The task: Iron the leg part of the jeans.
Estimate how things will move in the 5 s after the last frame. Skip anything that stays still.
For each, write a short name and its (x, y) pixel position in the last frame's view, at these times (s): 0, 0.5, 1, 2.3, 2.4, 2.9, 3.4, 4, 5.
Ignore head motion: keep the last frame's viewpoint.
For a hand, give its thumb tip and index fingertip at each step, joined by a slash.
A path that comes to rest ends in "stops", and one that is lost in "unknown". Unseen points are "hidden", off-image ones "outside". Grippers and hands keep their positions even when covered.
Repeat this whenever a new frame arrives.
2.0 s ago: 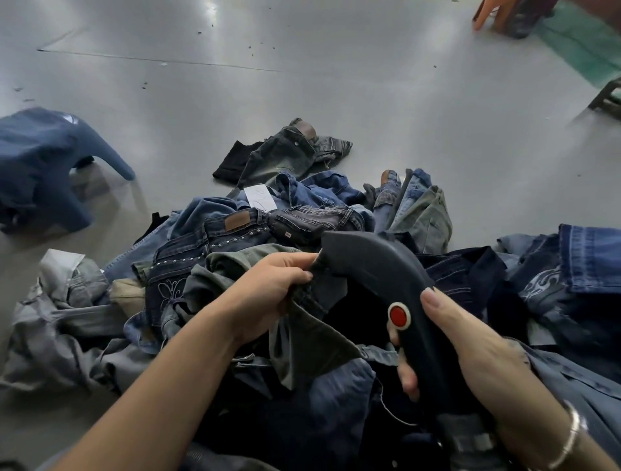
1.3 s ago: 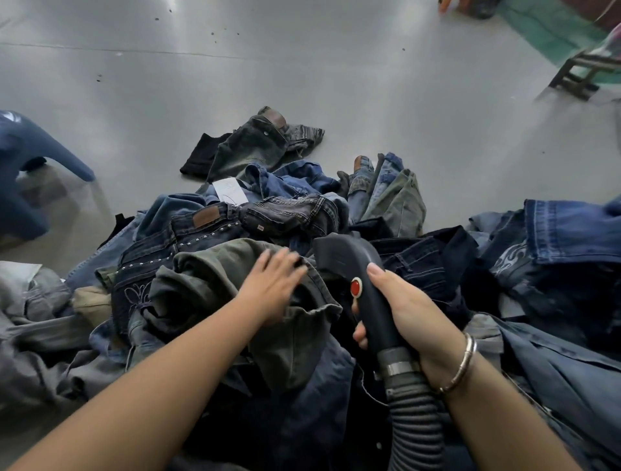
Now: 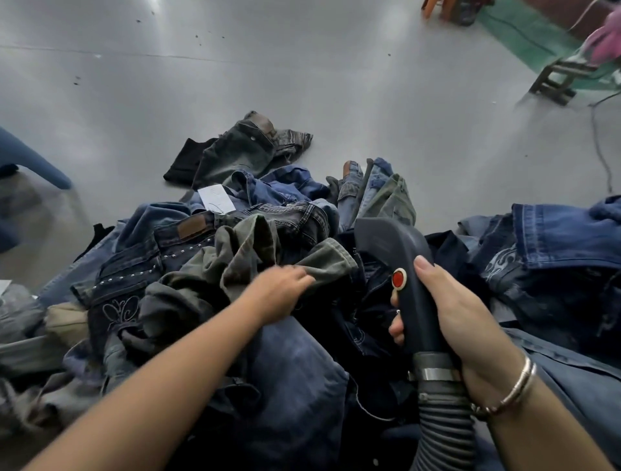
black handheld steamer with red button and hose: (413, 278) (425, 272) (409, 284) (391, 246) (365, 260) (365, 255) (398, 236) (447, 237) (376, 255)
gray-green jeans: (233, 277) (240, 280) (227, 297) (250, 327) (259, 329) (211, 314) (218, 310) (277, 319) (218, 310)
left hand: (297, 292)/(312, 272) (254, 300)/(264, 301) (306, 339)/(296, 319) (285, 241)/(294, 241) (296, 233)/(306, 245) (302, 229)/(326, 246) (321, 287)/(342, 254) (260, 251)/(280, 233) (290, 284)/(306, 238)
right hand: (410, 255)/(390, 281) (425, 249)/(403, 277) (407, 259)/(392, 285) (334, 295)/(374, 220) (313, 313)/(351, 229) (312, 301)/(358, 223) (344, 266)/(374, 220) (409, 260)/(421, 232) (363, 257)/(354, 247)

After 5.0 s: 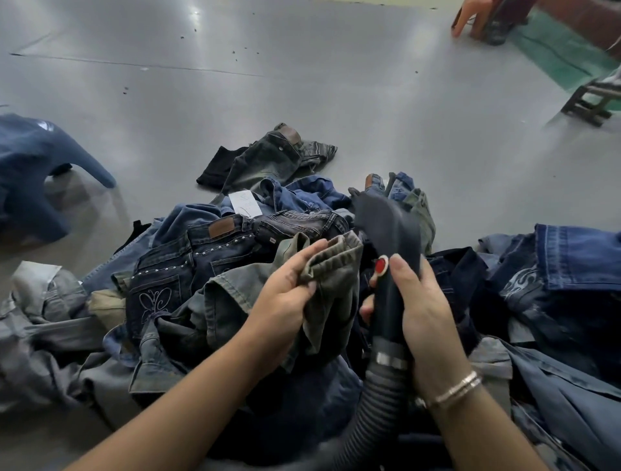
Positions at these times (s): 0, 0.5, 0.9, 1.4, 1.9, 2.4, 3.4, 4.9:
black handheld steamer with red button and hose: (397, 260) (391, 257) (389, 266) (415, 265) (433, 236) (405, 253) (444, 176) (385, 282)
gray-green jeans: (252, 301) (251, 299) (257, 294) (272, 293) (286, 279) (269, 289) (307, 285) (270, 267)
left hand: (315, 283)/(333, 243) (327, 303)/(343, 273) (345, 295)/(348, 307) (319, 281)/(328, 281) (297, 252)/(337, 260) (362, 291)/(373, 263) (364, 225)/(348, 222) (273, 240)/(284, 217)
right hand: (386, 261)/(377, 253) (352, 272)/(376, 245) (347, 288)/(372, 252) (376, 286)/(396, 262) (394, 272)/(384, 238) (379, 301)/(370, 258) (407, 221)/(414, 180) (387, 326)/(361, 275)

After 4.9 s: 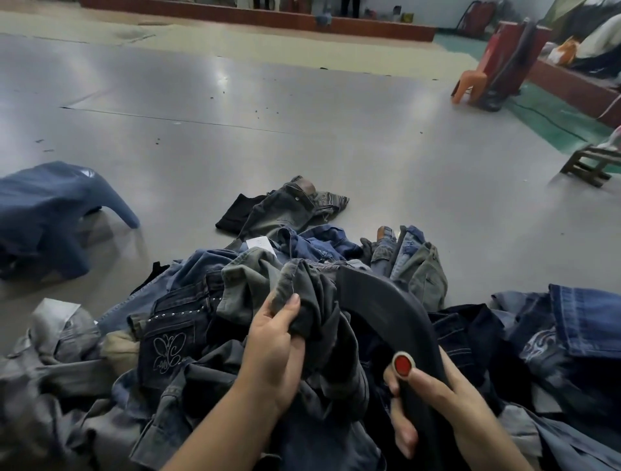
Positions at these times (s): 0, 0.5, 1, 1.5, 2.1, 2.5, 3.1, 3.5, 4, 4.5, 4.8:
black handheld steamer with red button and hose: (415, 355) (424, 343) (437, 336) (428, 351) (418, 355) (404, 392) (421, 365) (413, 362) (416, 362) (377, 326) (425, 308)
gray-green jeans: (296, 325) (288, 328) (307, 340) (299, 359) (306, 361) (282, 355) (296, 351) (300, 355) (298, 360) (314, 344) (320, 349)
left hand: (299, 298)/(311, 278) (337, 348)/(351, 304) (330, 341)/(333, 286) (320, 324)/(314, 302) (313, 311)/(309, 306) (270, 279)/(266, 270) (292, 288)/(289, 285) (298, 293)/(300, 284) (297, 293)/(301, 288) (308, 290)/(328, 281) (306, 303)/(303, 287)
right hand: (422, 402)/(390, 344) (427, 390)/(407, 379) (441, 354)/(412, 347) (398, 370)/(403, 356) (398, 375)/(401, 369) (395, 424)/(374, 365) (414, 395)/(398, 371) (399, 388)/(397, 369) (401, 386)/(398, 373) (344, 341)/(358, 308) (390, 316)/(397, 298)

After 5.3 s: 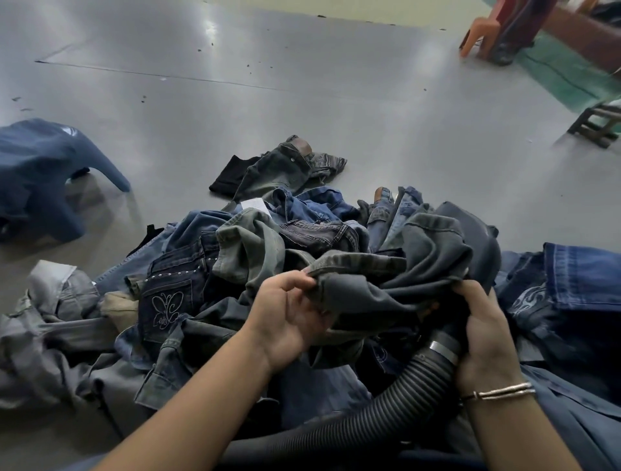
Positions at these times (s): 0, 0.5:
black handheld steamer with red button and hose: (477, 264) (505, 258)
gray-green jeans: (335, 296) (367, 268)
left hand: (318, 283)/(340, 272) (303, 239)/(342, 247)
right hand: (440, 278)/(444, 261) (460, 279)/(465, 278)

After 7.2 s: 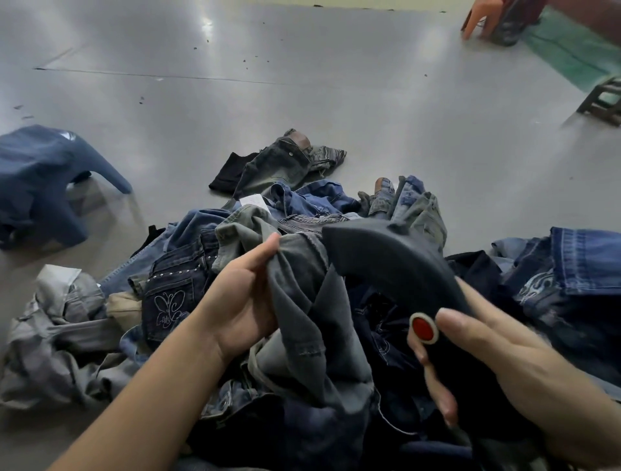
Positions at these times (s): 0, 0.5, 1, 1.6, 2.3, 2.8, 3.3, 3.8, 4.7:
black handheld steamer with red button and hose: hidden (430, 300) (397, 268) (451, 257) (454, 247) (486, 252) (486, 246) (485, 252) (450, 259)
gray-green jeans: hidden (299, 322) (307, 324) (326, 317) (333, 304) (346, 312) (344, 308) (350, 314) (344, 325)

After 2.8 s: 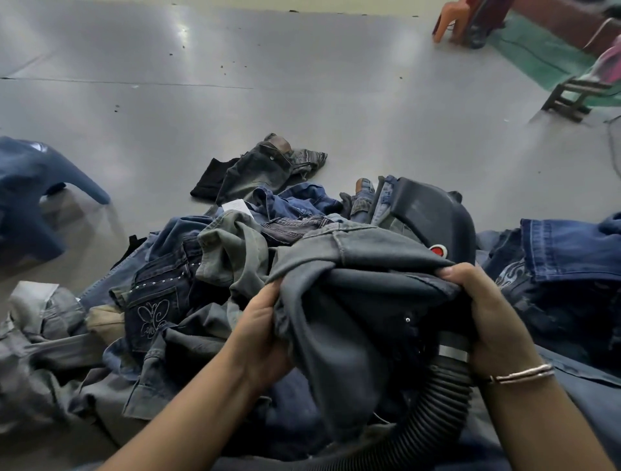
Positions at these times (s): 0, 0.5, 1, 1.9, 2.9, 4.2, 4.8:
black handheld steamer with red button and hose: (452, 247) (451, 241) (451, 246) (420, 254) (401, 266) (407, 274) (418, 255)
gray-green jeans: (325, 311) (323, 307) (329, 312) (322, 323) (297, 309) (292, 302) (246, 291)
left hand: (306, 271)/(332, 276) (325, 280)/(338, 291) (324, 295)/(342, 296) (301, 359)/(341, 339) (309, 274)/(327, 281) (300, 314)/(311, 297) (231, 189)/(241, 179)
right hand: (431, 278)/(402, 258) (427, 265)/(402, 241) (424, 269)/(414, 245) (379, 286)/(394, 233) (366, 292)/(386, 247) (395, 263)/(384, 270) (372, 283)/(396, 254)

